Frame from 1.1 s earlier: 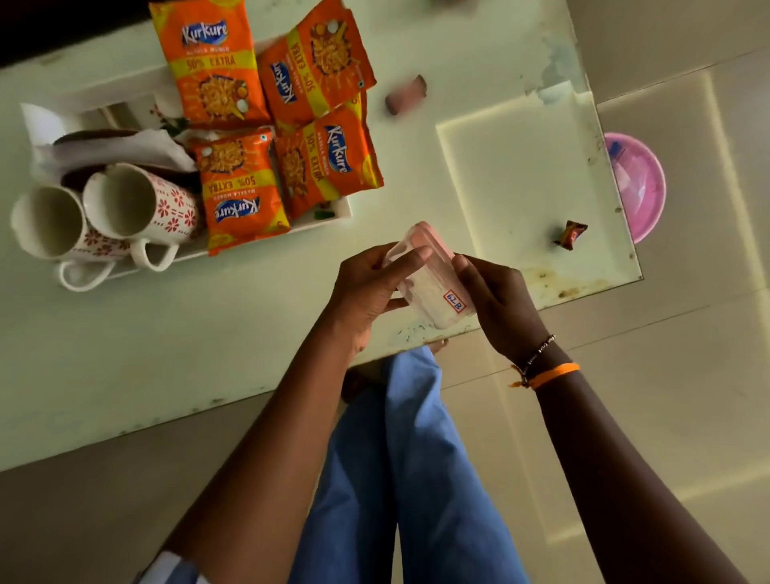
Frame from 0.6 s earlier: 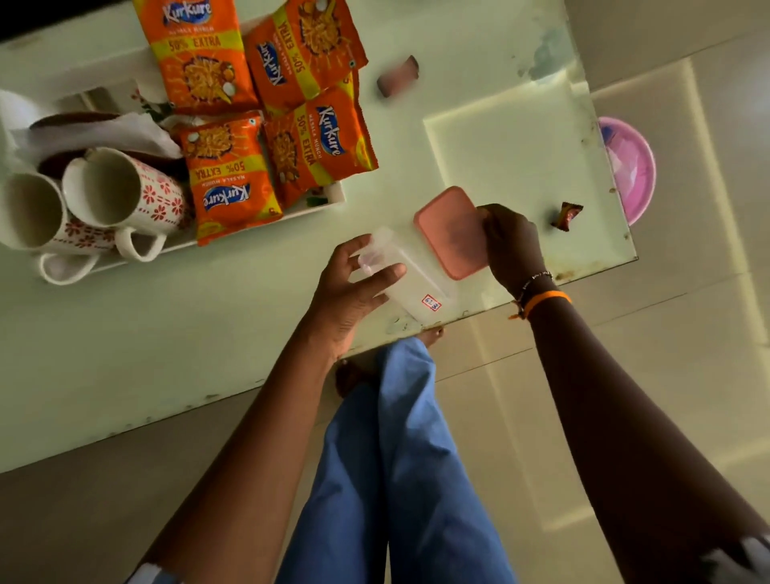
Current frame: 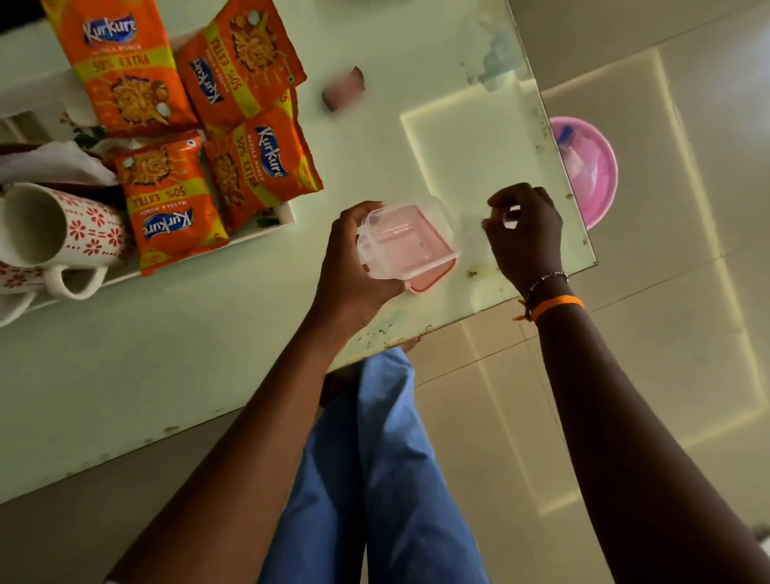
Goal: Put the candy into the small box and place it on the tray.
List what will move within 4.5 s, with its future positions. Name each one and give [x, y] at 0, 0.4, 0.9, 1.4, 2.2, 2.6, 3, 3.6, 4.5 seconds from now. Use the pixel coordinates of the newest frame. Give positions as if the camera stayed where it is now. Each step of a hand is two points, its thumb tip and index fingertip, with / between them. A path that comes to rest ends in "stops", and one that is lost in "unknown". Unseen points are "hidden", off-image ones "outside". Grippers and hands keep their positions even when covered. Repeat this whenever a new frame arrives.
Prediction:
small clear plastic box: [407, 241] [390, 208] [388, 160] [390, 144] [363, 205] [313, 282] [281, 325] [236, 323] outside
pink box lid: [421, 250] [421, 250] [421, 250] [421, 250] [421, 250] [400, 235] [348, 244] [238, 295] outside
small brown and blue wrapped candy: [511, 217] [403, 181] [378, 138] [386, 114] [360, 176] [314, 266] [285, 315] hidden hidden
red wrapped candy: [343, 89] [343, 89] [382, 79] [383, 138] [356, 192] [311, 273] [283, 312] hidden hidden
red wrapped candy: hidden outside outside [377, 74] [367, 227] [323, 294] [297, 324] hidden hidden
left hand: [412, 285]/[379, 207] [402, 248]/[358, 182] [406, 191]/[350, 145] [415, 169]/[354, 130] [382, 236]/[326, 188] [329, 321]/[269, 265] [285, 368]/[230, 312] [220, 361]/[187, 277] outside
right hand: [494, 220]/[494, 203] [396, 120]/[377, 108] [391, 86]/[394, 77] [383, 13]/outside [445, 153]/[429, 147] [374, 254]/[395, 207] [377, 241]/[368, 237] [269, 342]/[251, 254] outside

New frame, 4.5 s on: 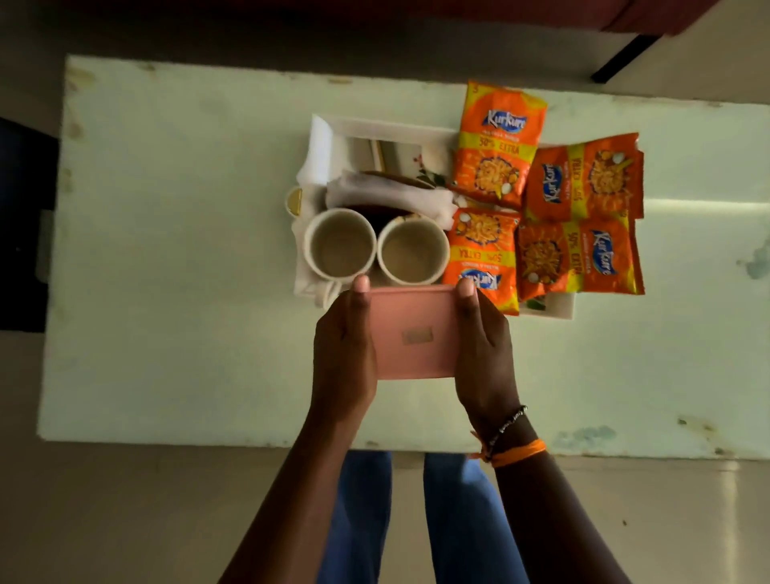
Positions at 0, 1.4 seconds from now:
small clear plastic box: [414, 335] [391, 157]
pink box lid: [414, 331] [391, 146]
left hand: [362, 280]/[390, 314] [355, 153]/[356, 141]
right hand: [465, 279]/[438, 315] [425, 150]/[432, 141]

